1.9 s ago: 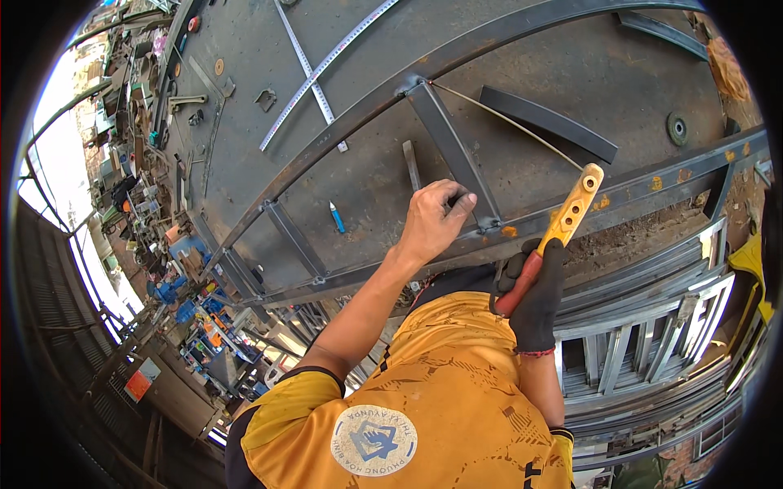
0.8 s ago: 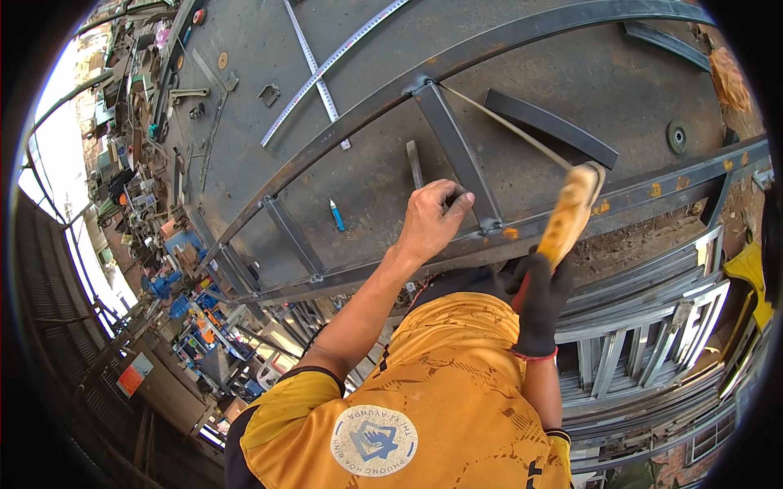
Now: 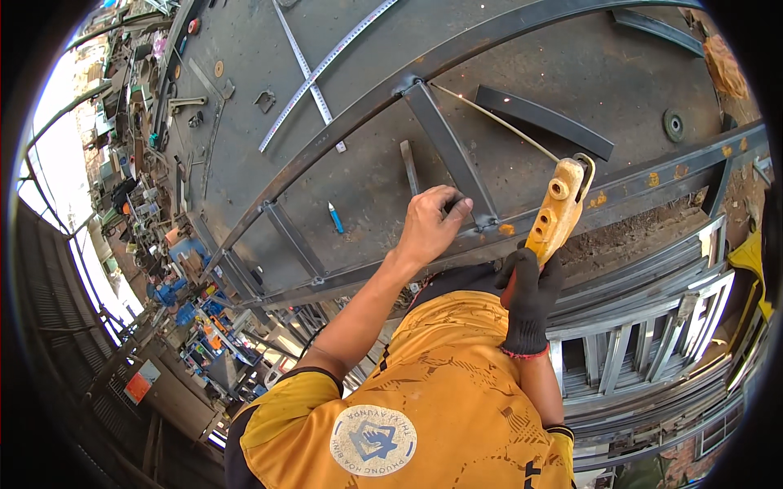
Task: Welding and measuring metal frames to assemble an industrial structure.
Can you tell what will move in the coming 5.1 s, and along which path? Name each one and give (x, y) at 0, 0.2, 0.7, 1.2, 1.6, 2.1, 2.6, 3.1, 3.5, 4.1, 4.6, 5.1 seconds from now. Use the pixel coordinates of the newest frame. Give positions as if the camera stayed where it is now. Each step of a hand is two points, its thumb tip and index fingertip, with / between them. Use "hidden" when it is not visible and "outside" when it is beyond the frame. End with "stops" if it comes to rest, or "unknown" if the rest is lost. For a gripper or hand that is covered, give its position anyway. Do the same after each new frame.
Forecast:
yellow and red welding electrode holder: (547, 233) (546, 230) (544, 226) (544, 226) (548, 225) (558, 225) (548, 219) (564, 232) (553, 223) (556, 224) (680, 255) (670, 147)
left hand: (468, 204)/(460, 206) (467, 203)/(459, 205) (468, 201)/(460, 204) (468, 200)/(459, 203) (470, 199)/(461, 200) (470, 198)/(461, 198) (468, 197)/(461, 201) (465, 196)/(458, 197) (463, 196)/(457, 198) (463, 197)/(455, 200) (493, 242)/(487, 239) (654, 272)/(642, 256)
right hand: (523, 251)/(520, 250) (523, 247)/(520, 246) (520, 246)/(518, 248) (519, 245)/(518, 249) (525, 246)/(521, 244) (536, 241)/(528, 246) (529, 232)/(517, 239) (545, 245)/(530, 248) (538, 237)/(520, 241) (541, 241)/(525, 243) (673, 271)/(650, 272) (679, 163)/(672, 190)

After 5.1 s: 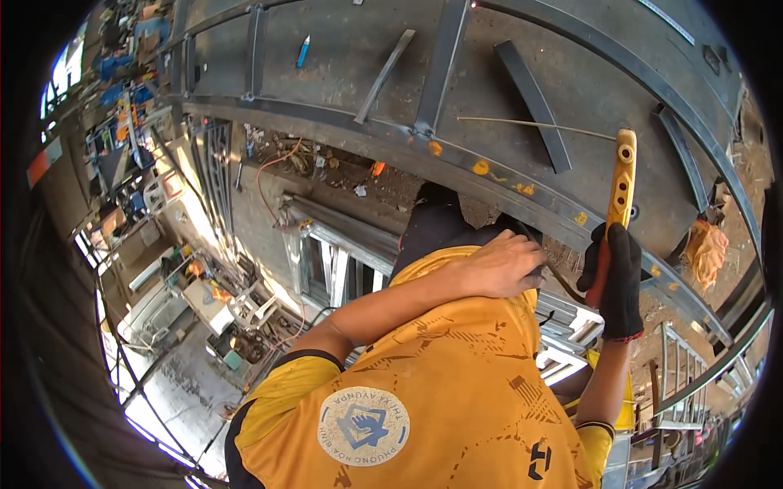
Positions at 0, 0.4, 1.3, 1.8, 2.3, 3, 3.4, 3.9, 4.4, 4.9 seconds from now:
yellow and red welding electrode holder: (619, 210) (611, 178) (596, 157) (594, 158) (647, 177) (543, 160) (290, 120) outside outside outside
left hand: (533, 284)/(531, 264) (524, 240)/(514, 230) (573, 234)/(564, 203) (573, 234)/(565, 206) (570, 247)/(558, 228) (518, 254)/(505, 218) (308, 180)/(295, 173) (368, 25)/(354, 32) (409, 35)/(387, 26) (374, 48)/(366, 43)
right hand: (616, 224)/(594, 238) (604, 186)/(593, 206) (583, 180)/(579, 195) (583, 180)/(580, 198) (637, 193)/(623, 205) (506, 181)/(490, 173) (451, 223)/(448, 195) (631, 271)/(633, 258) (569, 283)/(578, 276) (571, 272)/(575, 267)

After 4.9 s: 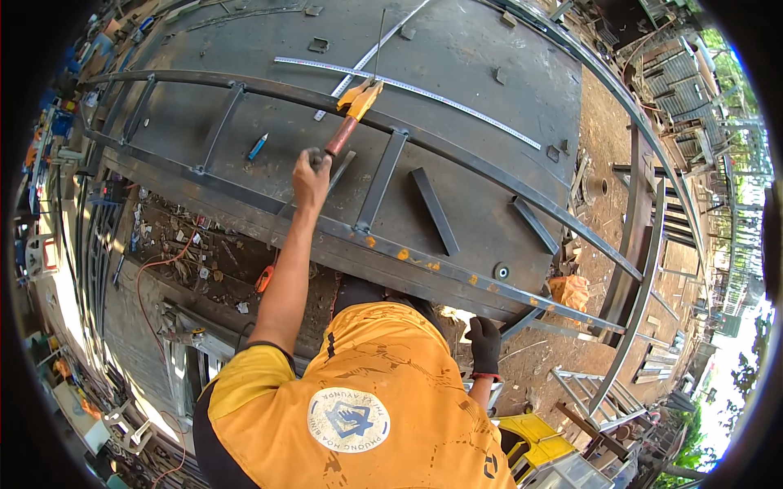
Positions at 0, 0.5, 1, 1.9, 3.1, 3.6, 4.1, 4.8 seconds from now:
white measuring tape strip: (416, 90) (416, 90) (416, 90) (547, 141) (516, 234) (524, 216) (515, 208) (514, 206)
blue correction pen: (257, 147) (257, 147) (257, 147) (287, 175) (469, 227) (470, 200) (469, 193) (463, 189)
left hand: (329, 158)/(320, 153) (316, 193)/(316, 192) (263, 170)/(260, 168) (299, 176)/(293, 182) (476, 214)/(474, 218) (478, 192)/(480, 195) (476, 185)/(476, 190) (473, 182)/(471, 189)
right hand: (473, 321)/(474, 319) (494, 240)/(493, 240) (486, 147)/(490, 135) (599, 188)/(598, 190) (570, 260)/(571, 257) (560, 241)/(552, 237) (550, 221)/(540, 215) (547, 219)/(539, 217)

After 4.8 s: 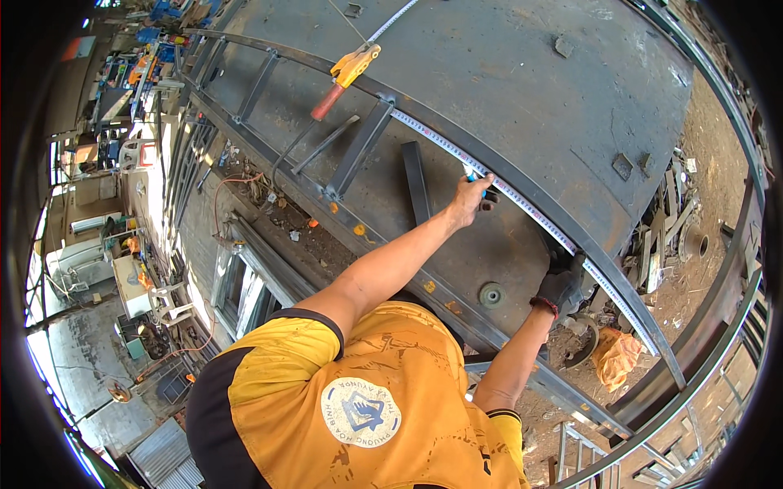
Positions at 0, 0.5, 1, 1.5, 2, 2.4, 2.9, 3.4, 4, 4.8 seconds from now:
white measuring tape strip: (541, 220) (540, 219) (541, 220) (543, 221) (543, 222) (541, 221) (540, 220) (543, 221) (558, 232) (567, 243)
blue correction pen: (472, 178) (473, 180) (473, 177) (472, 176) (470, 177) (470, 177) (467, 177) (463, 177) (506, 205) (552, 211)

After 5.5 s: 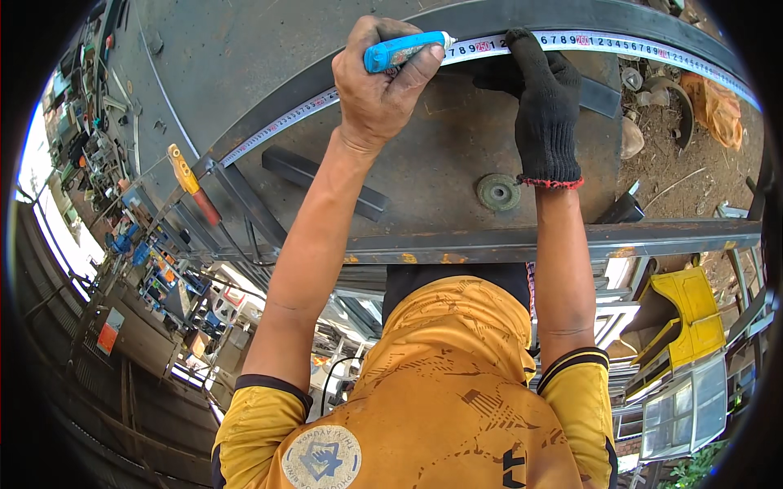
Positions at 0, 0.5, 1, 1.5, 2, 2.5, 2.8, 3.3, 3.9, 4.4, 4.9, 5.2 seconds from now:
white measuring tape strip: (495, 44) (497, 47) (495, 44) (512, 45) (474, 40) (467, 35) (471, 31) (462, 31) (460, 29) (458, 27) (452, 32) (458, 33)
blue correction pen: (406, 50) (407, 54) (304, 96) hidden (78, 427) hidden hidden hidden hidden hidden hidden hidden
right hand: (520, 39)/(499, 37) (519, 40)/(497, 39) (516, 35)/(495, 40) (527, 34)/(505, 41) (518, 25)/(496, 33) (517, 22)/(500, 29) (520, 18)/(508, 27) (520, 15)/(509, 24) (521, 15)/(510, 22) (520, 14)/(508, 20) (515, 14)/(504, 22) (518, 16)/(503, 23)

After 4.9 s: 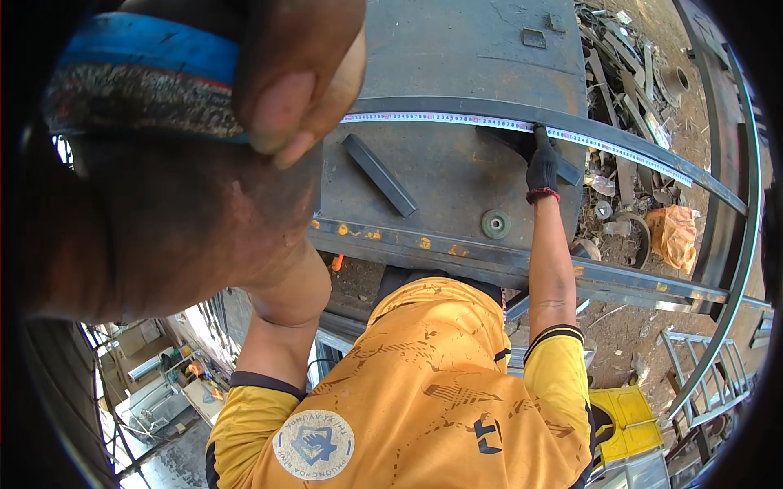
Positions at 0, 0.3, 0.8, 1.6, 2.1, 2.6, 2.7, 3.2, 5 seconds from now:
white measuring tape strip: (505, 123) (509, 125) (509, 125) (524, 134) stops
blue correction pen: (147, 79) (216, 79) (422, 193) (488, 115) (493, 120) stops
left hand: (285, 70)/(367, 12) (315, 73)/(395, 25) (437, 174)/(437, 187) (505, 123)/(493, 110) (507, 128)/(499, 114) stops

